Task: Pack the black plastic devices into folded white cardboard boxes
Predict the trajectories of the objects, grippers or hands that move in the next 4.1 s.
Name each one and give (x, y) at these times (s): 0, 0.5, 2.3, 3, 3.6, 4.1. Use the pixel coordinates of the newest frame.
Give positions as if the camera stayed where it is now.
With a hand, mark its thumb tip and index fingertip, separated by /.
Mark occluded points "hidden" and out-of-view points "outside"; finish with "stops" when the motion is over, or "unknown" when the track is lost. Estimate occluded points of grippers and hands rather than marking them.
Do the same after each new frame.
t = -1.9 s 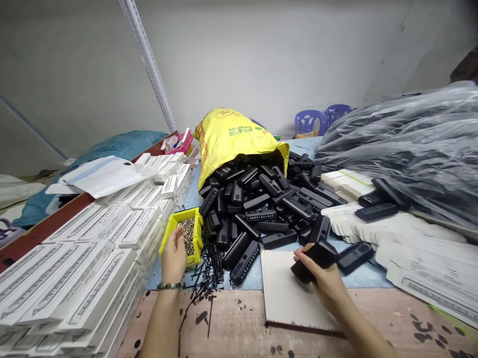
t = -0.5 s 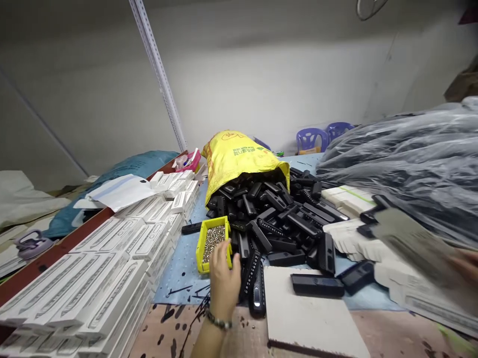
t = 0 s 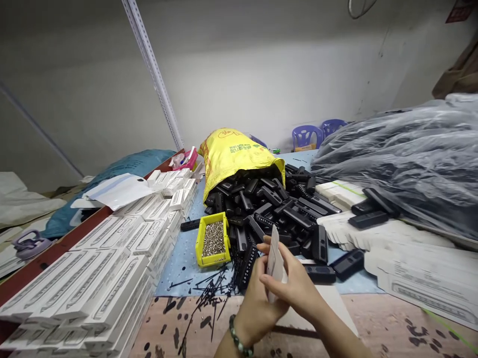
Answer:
white cardboard box: (275, 264) (254, 297) outside (214, 303) (212, 287) (236, 300)
left hand: (291, 295)/(279, 257) (257, 328)/(274, 304) outside (206, 327)/(208, 299) (218, 304)/(209, 277) (244, 324)/(232, 280)
right hand: (261, 277)/(265, 241) (264, 310)/(250, 297) (185, 345)/(192, 356) (212, 275)/(213, 279) (306, 278)/(291, 256) (249, 294)/(241, 281)

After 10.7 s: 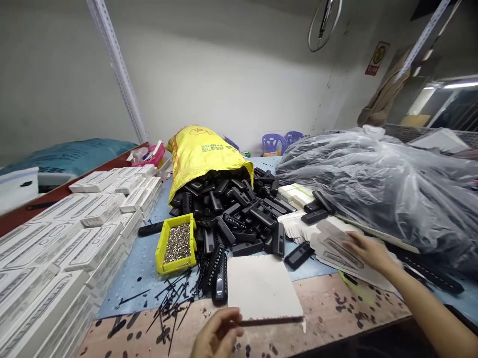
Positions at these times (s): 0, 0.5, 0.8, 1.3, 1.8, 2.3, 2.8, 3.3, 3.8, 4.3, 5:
white cardboard box: (342, 251) (233, 303) outside outside outside outside (261, 230) stops
black plastic device: (213, 268) (213, 268) (213, 268) (213, 268) (213, 268) (213, 268) (213, 268) (225, 265) (252, 285) (249, 292) (298, 250)
right hand: (348, 241)/(348, 239) (221, 345)/(225, 270) (186, 318)/(183, 289) outside (187, 336)/(177, 335) outside (273, 219)/(277, 208) (231, 270)/(223, 258) (254, 268)/(259, 263) (247, 276)/(253, 275) (288, 255)/(295, 252)

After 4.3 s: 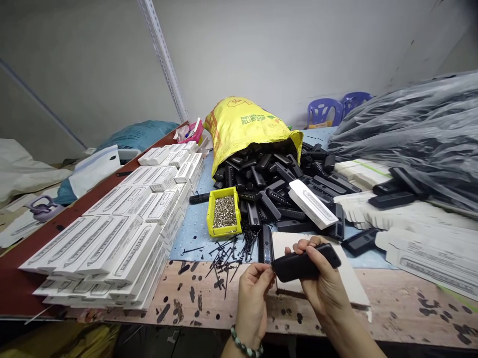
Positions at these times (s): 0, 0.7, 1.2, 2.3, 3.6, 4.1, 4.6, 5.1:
white cardboard box: (312, 203) (312, 203) (298, 209) (187, 273) (195, 285) (185, 282) (135, 240) (122, 247)
black plastic device: (305, 263) (364, 231) (318, 225) hidden hidden hidden hidden hidden
left hand: (274, 267)/(271, 271) (271, 267)/(267, 258) (294, 235)/(283, 219) (203, 280)/(187, 260) (213, 285)/(209, 264) (210, 275)/(195, 260) (146, 246)/(140, 233) (232, 231)/(223, 214)
right hand: (306, 247)/(310, 247) (349, 234)/(358, 233) (302, 236)/(303, 213) (237, 268)/(237, 275) (207, 274)/(207, 273) (209, 279)/(195, 270) (290, 246)/(284, 237) (429, 243)/(429, 235)

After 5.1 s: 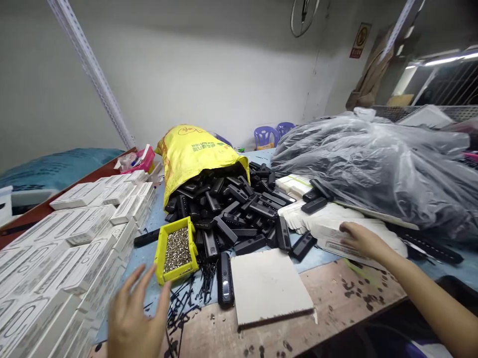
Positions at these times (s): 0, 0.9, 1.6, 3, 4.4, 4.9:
white cardboard box: (342, 242) (222, 307) (232, 357) outside outside outside
black plastic device: (225, 278) (225, 278) (225, 278) (225, 278) (259, 284) (253, 298)
left hand: (176, 285)/(167, 264) (232, 308)/(241, 278) outside/(247, 322) outside/(198, 331) (218, 311)/(219, 309) (220, 317)/(220, 321)
right hand: (343, 240)/(342, 233) (241, 292)/(239, 256) (253, 329)/(230, 319) (209, 344)/(197, 341) (258, 267)/(262, 263) (249, 281)/(255, 277)

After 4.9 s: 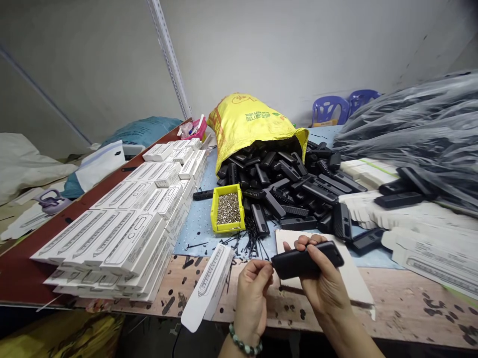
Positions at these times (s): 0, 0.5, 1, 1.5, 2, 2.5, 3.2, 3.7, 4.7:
white cardboard box: (209, 283) (214, 275) (216, 261) (243, 268) (247, 251) (222, 250) (245, 265) (233, 274) (176, 264)
black plastic device: (307, 261) (328, 255) (293, 229) (286, 233) (260, 235) hidden hidden hidden hidden
left hand: (273, 264)/(269, 267) (241, 263)/(229, 241) (202, 274)/(185, 256) (227, 285)/(224, 260) (247, 263)/(238, 238) (232, 263)/(215, 240) (250, 283)/(236, 244) (235, 279)/(227, 255) (222, 244)/(210, 226)
right hand: (308, 244)/(313, 243) (311, 256)/(320, 250) (308, 215)/(301, 213) (288, 220)/(278, 220) (260, 241)/(267, 221) (272, 247)/(264, 245) (249, 246)/(248, 223) (237, 268)/(229, 262) (423, 256)/(426, 239)

